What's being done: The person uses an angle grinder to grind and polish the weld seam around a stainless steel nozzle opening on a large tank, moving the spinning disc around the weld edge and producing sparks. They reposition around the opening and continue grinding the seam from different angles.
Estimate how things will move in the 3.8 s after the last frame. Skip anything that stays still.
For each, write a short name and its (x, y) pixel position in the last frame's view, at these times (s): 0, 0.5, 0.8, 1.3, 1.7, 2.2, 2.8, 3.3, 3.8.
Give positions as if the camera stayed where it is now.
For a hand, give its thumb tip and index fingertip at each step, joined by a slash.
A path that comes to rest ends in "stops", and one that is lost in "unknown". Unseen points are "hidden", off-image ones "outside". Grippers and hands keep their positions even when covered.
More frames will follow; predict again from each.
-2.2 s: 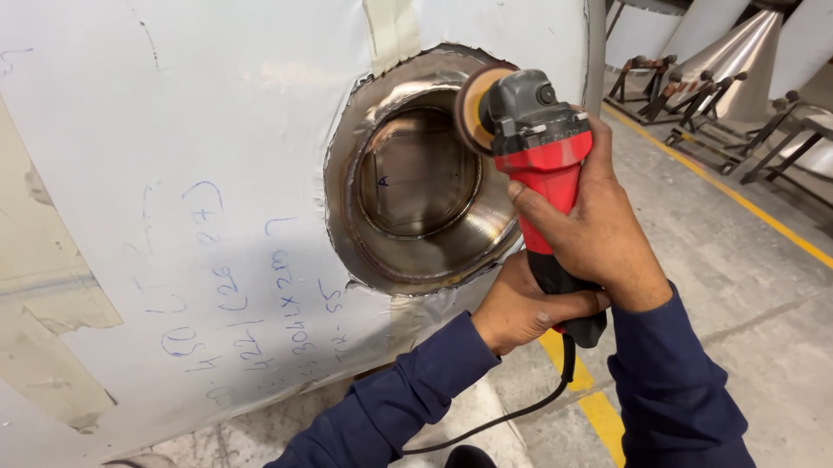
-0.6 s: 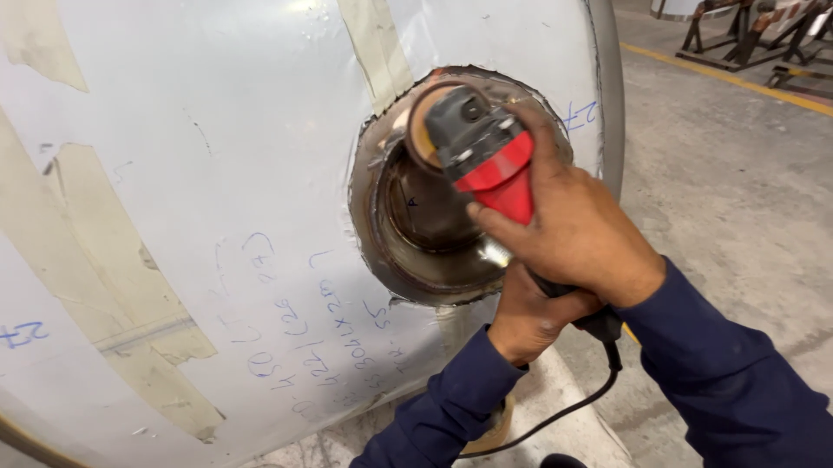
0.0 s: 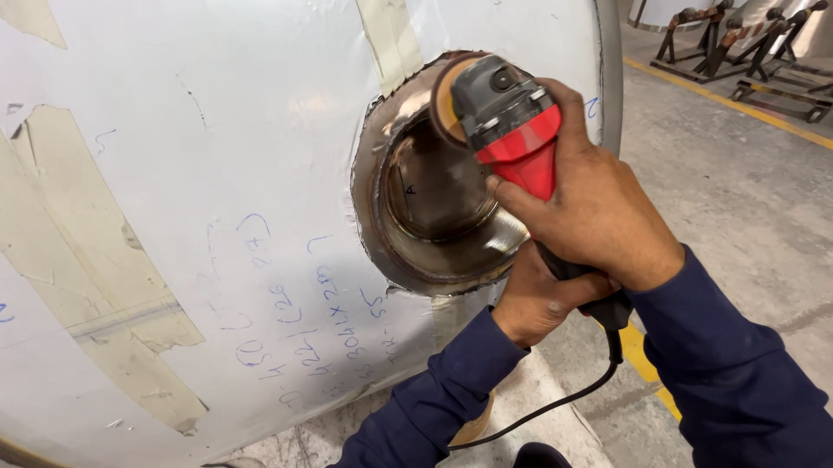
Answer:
red and black angle grinder: (526, 159) (519, 158) (517, 173) (535, 161) (538, 159) (543, 142) (544, 149) (528, 163) (498, 181)
left hand: (609, 287)/(609, 265) (604, 292)/(603, 273) (609, 299)/(602, 242) (611, 297)/(603, 264) (625, 280)/(624, 233) (629, 271)/(625, 248) (617, 282)/(614, 267) (607, 290)/(606, 267) (604, 285)/(593, 236)
right hand: (494, 190)/(547, 78) (488, 191)/(542, 77) (493, 201)/(546, 84) (511, 190)/(572, 90) (508, 184)/(562, 66) (506, 168)/(565, 52) (508, 177)/(568, 71) (503, 189)/(560, 89) (478, 212)/(514, 95)

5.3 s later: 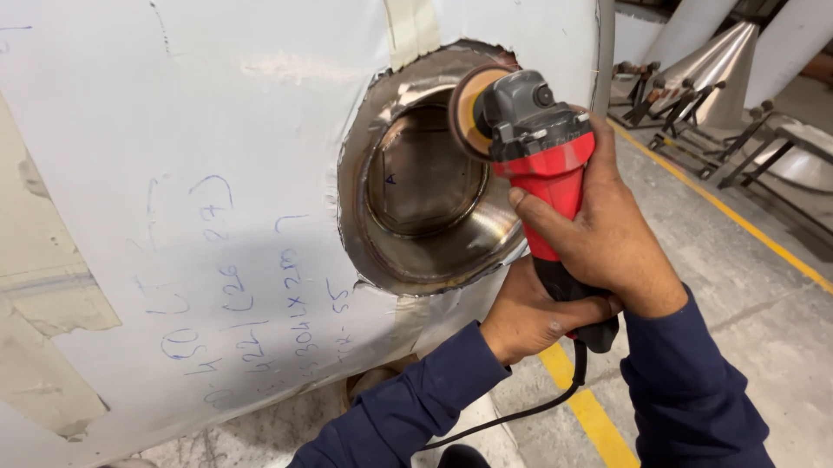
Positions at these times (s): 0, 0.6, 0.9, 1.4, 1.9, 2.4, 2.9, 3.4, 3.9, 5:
red and black angle grinder: (549, 186) (537, 184) (529, 193) (516, 201) (545, 183) (600, 243) (580, 240) (562, 218) (563, 226) (566, 232)
left hand: (613, 309)/(607, 286) (593, 321)/(585, 307) (591, 321)/(589, 286) (598, 317)/(588, 273) (608, 308)/(603, 289) (626, 361)/(616, 327) (608, 352)/(602, 330) (606, 331)/(598, 312) (600, 339)/(594, 319) (614, 348)/(605, 339)
right hand: (517, 198)/(576, 108) (506, 207)/(572, 114) (501, 215)/(568, 122) (493, 229)/(547, 119) (514, 203)/(573, 109) (580, 244)/(623, 193) (562, 237)/(616, 178) (540, 225)/(592, 152) (539, 233)/(600, 166) (542, 243)/(599, 173)

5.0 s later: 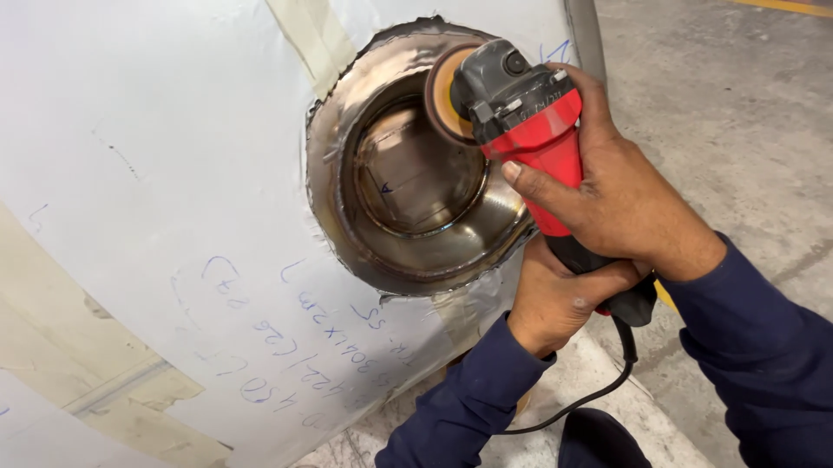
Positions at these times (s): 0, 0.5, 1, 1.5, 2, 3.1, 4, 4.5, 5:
red and black angle grinder: (541, 153) (543, 144) (529, 135) (532, 132) (546, 146) (507, 134) (529, 148) (551, 163) (516, 135)
left hand: (642, 266)/(631, 258) (642, 258)/(631, 251) (633, 249)/(623, 225) (638, 253)/(631, 238) (647, 260)/(641, 249) (624, 247)/(615, 222) (643, 260)/(632, 243) (646, 270)/(639, 262) (634, 240)/(626, 222)
right hand: (513, 177)/(556, 68) (516, 165)/(559, 59) (504, 158)/(545, 48) (504, 163)/(541, 52) (513, 175)/(557, 59) (481, 168)/(509, 50) (501, 183)/(548, 64) (524, 187)/(565, 84) (490, 170)/(520, 52)

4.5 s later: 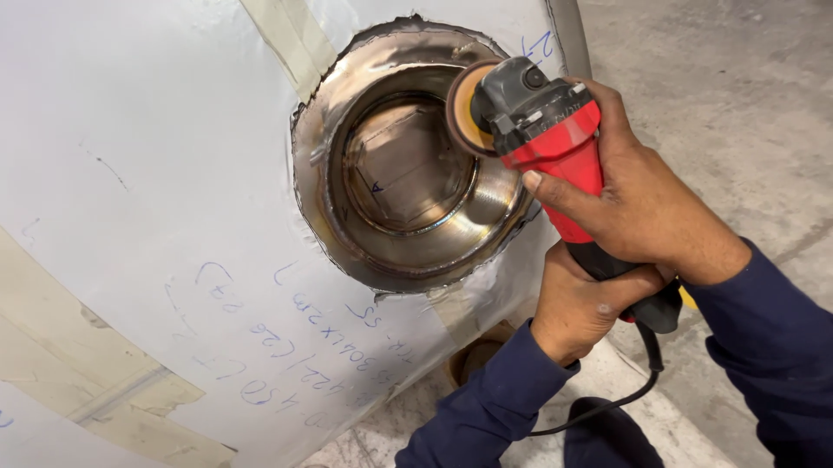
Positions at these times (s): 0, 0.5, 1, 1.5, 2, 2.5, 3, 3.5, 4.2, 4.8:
red and black angle grinder: (560, 161) (523, 133) (535, 131) (546, 128) (542, 139) (526, 135) (526, 138) (520, 137) (513, 150) (524, 138)
left hand: (664, 270)/(656, 262) (651, 239)/(642, 220) (653, 238)/(638, 218) (661, 238)/(649, 231) (649, 243)/(639, 233) (648, 241)/(648, 232) (648, 243)/(644, 233) (644, 243)/(641, 237) (635, 258)/(630, 250) (632, 245)/(627, 226)
right hand: (533, 186)/(572, 79) (497, 169)/(524, 47) (508, 154)/(532, 51) (516, 149)/(540, 59) (516, 160)/(548, 67) (503, 168)/(534, 60) (504, 171)/(543, 47) (494, 172)/(531, 54) (492, 188)/(537, 70) (493, 164)/(525, 58)

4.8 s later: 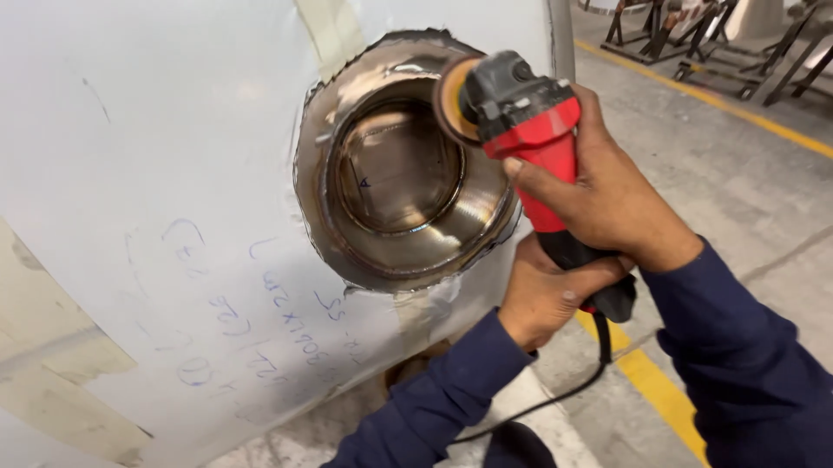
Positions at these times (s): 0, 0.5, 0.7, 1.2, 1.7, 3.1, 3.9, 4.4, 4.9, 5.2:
red and black angle grinder: (540, 153) (548, 168) (578, 197) (553, 185) (511, 159) (522, 171) (507, 150) (498, 155) (512, 154) (518, 156)
left hand: (622, 264)/(618, 248) (630, 278)/(621, 264) (646, 311)/(636, 299) (616, 298)/(605, 274) (599, 278)/(588, 263) (589, 289)/(585, 265) (585, 275)/(581, 251) (593, 276)/(583, 246) (596, 273)/(585, 246) (604, 273)/(590, 247)
right hand: (511, 172)/(552, 82) (522, 179)/(558, 104) (550, 201)/(588, 138) (537, 194)/(569, 116) (497, 176)/(517, 88) (502, 185)/(550, 89) (485, 161)/(512, 79) (472, 168)/(489, 90) (491, 160)/(502, 104) (498, 162)/(509, 104)

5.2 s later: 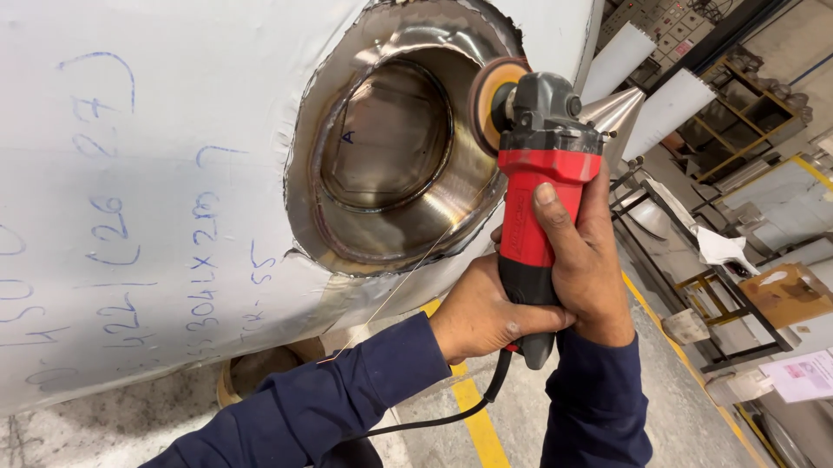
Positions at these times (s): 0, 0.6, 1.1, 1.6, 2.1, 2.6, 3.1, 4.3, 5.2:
red and black angle grinder: (543, 192) (521, 177) (533, 202) (534, 210) (532, 198) (543, 182) (528, 175) (541, 203) (536, 194)
left hand: (566, 322)/(557, 295) (559, 319)/(547, 312) (558, 332)/(549, 320) (557, 342)/(550, 329) (559, 330)/(556, 315) (579, 312)/(571, 299) (566, 309)/(559, 291) (570, 328)/(562, 305) (566, 319)/(558, 296)
right hand: (542, 188)/(555, 146) (515, 184)/(543, 111) (523, 209)/(560, 144) (523, 216)/(565, 151) (523, 201)/(552, 141) (536, 186)/(556, 131) (518, 181)/(548, 113) (536, 204)/(559, 148) (530, 196)/(550, 140)

